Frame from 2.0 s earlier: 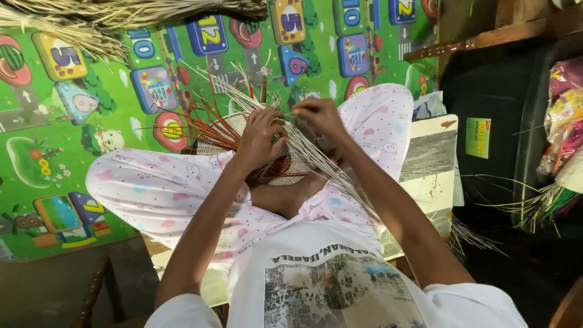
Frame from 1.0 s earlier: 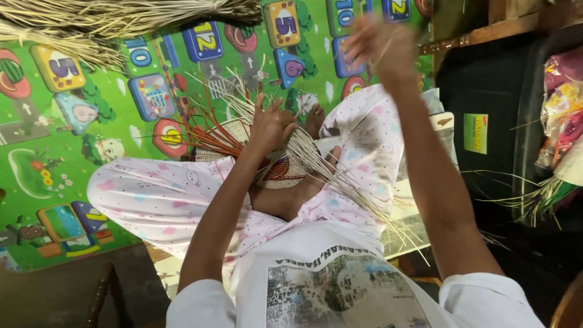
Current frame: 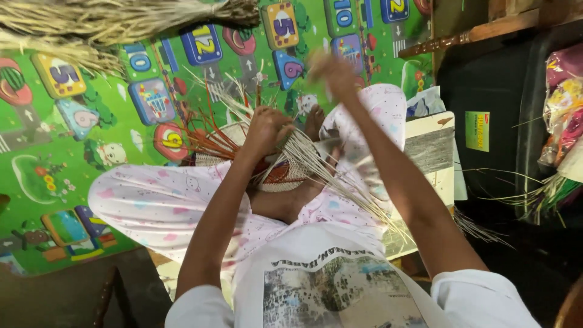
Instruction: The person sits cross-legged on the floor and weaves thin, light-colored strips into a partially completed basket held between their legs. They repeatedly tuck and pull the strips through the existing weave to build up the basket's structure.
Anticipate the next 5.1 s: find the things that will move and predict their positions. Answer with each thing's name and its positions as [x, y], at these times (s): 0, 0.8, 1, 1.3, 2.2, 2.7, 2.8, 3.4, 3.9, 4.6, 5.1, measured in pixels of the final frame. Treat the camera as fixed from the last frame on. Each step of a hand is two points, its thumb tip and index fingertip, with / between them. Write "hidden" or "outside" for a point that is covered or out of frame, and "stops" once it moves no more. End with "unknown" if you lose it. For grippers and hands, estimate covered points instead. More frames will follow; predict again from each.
partly woven basket: [259, 157] [258, 159] [258, 160] [257, 158] [254, 160] [250, 161] [250, 161] stops
bunch of pale weaving strips: [305, 155] [303, 154] [303, 153] [300, 155] [287, 148] [267, 134] [266, 134] [266, 128] [272, 140] [291, 148] [291, 148]
left hand: [293, 127]/[289, 121] [292, 123]/[288, 120] [290, 119]/[289, 119] [288, 125]/[281, 126] [256, 177]/[258, 176] [208, 170]/[208, 172] [179, 145]/[181, 153] [270, 159]/[267, 154] [265, 171]/[266, 165] [251, 187]/[248, 184] [114, 192]/[125, 190]
right hand: [322, 67]/[318, 69] [310, 86]/[307, 83] [331, 87]/[329, 93] [296, 133]/[286, 133] [287, 138]/[284, 132] [274, 144]/[271, 149] [277, 147]/[272, 150] [284, 152]/[280, 150] [279, 143]/[278, 142] [272, 190]/[270, 184] [275, 187]/[267, 178]

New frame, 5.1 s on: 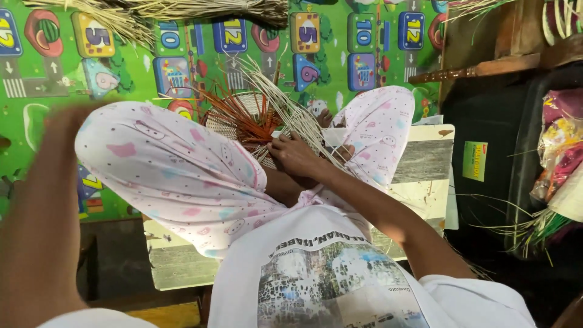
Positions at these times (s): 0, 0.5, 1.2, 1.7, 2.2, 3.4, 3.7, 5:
bunch of pale weaving strips: [299, 121] [286, 107] [278, 99] [284, 103] [281, 101] [280, 99] [277, 97] [281, 105]
left hand: [128, 114]/[138, 118] [204, 246]/[201, 252] [278, 120]/[279, 123] [270, 111]/[270, 115] [279, 121]/[281, 121] [281, 120]/[284, 118] [278, 117]/[282, 125] [282, 120]/[282, 124]
right hand: [276, 156]/[270, 147] [278, 147]/[278, 143] [277, 119]/[274, 120] [293, 123]/[290, 121] [281, 123]/[284, 124] [284, 108]/[294, 107] [278, 115]/[285, 110] [296, 131]/[296, 122]

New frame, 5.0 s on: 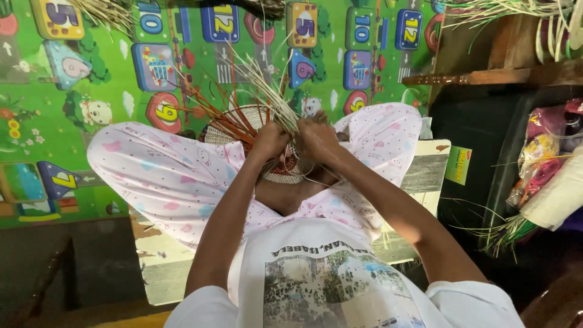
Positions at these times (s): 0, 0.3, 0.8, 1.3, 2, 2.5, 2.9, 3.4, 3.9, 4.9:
bunch of pale weaving strips: [287, 117] [287, 110] [289, 112] [288, 109] [289, 101] [294, 112] [290, 104] [288, 103] [285, 102] [284, 108]
right hand: [301, 143]/[302, 134] [290, 122]/[298, 124] [299, 135]/[297, 127] [290, 121]/[298, 119] [292, 113]/[307, 116] [306, 137]/[315, 128] [303, 122]/[313, 125] [296, 116]/[298, 115] [294, 125]/[297, 123] [305, 133]/[302, 126]

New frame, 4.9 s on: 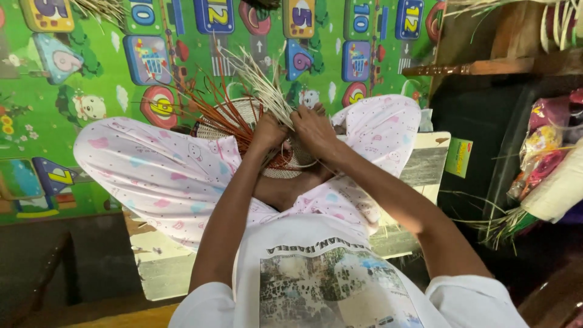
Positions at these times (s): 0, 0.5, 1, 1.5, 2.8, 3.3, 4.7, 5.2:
bunch of pale weaving strips: [278, 105] [284, 103] [282, 97] [285, 101] [282, 99] [285, 100] [287, 102] [287, 97]
right hand: [299, 130]/[297, 123] [302, 132]/[307, 135] [281, 115]/[290, 113] [300, 131]/[305, 128] [290, 121]/[307, 125] [294, 124]/[300, 119] [303, 127]/[314, 123] [291, 123]/[300, 120]

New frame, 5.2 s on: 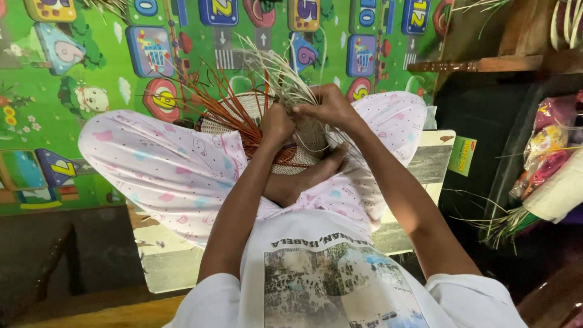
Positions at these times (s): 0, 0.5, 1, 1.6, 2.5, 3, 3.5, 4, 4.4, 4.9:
bunch of pale weaving strips: [293, 93] [292, 92] [292, 89] [298, 91] [282, 85] [279, 95] [293, 114] [320, 146] [311, 139] [310, 137]
left hand: [295, 117]/[286, 130] [297, 116]/[292, 129] [296, 117]/[292, 126] [300, 118]/[293, 128] [236, 55]/[237, 60] [185, 2]/[178, 16] [141, 5]/[93, 6] [311, 173]/[321, 128] [300, 125]/[308, 113] [305, 113]/[302, 106]
right hand: [297, 119]/[306, 116] [306, 127]/[319, 115] [301, 110]/[305, 108] [313, 121]/[322, 117] [317, 123]/[323, 115] [345, 136]/[339, 134] [376, 178]/[375, 179] [412, 274]/[394, 269] [318, 119]/[308, 109] [307, 108]/[309, 108]

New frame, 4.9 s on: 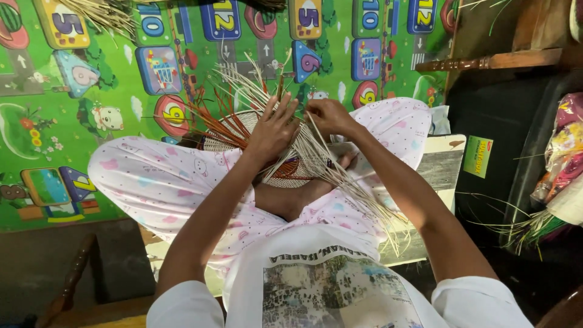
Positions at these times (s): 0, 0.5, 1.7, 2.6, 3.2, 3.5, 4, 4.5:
bunch of pale weaving strips: [310, 148] [309, 145] [311, 150] [310, 150] [309, 148] [313, 150] [290, 130] [305, 149]
left hand: [302, 125]/[299, 119] [301, 122]/[295, 122] [305, 118]/[299, 119] [302, 118]/[299, 118] [304, 120]/[296, 118] [304, 127]/[302, 124] [269, 172]/[268, 179] [221, 163]/[216, 161]
right hand: [306, 119]/[308, 118] [337, 55]/[328, 58] [311, 115]/[309, 111] [318, 98]/[316, 99] [305, 127]/[296, 120] [306, 127]/[301, 122] [298, 136]/[296, 126] [279, 184]/[276, 176]

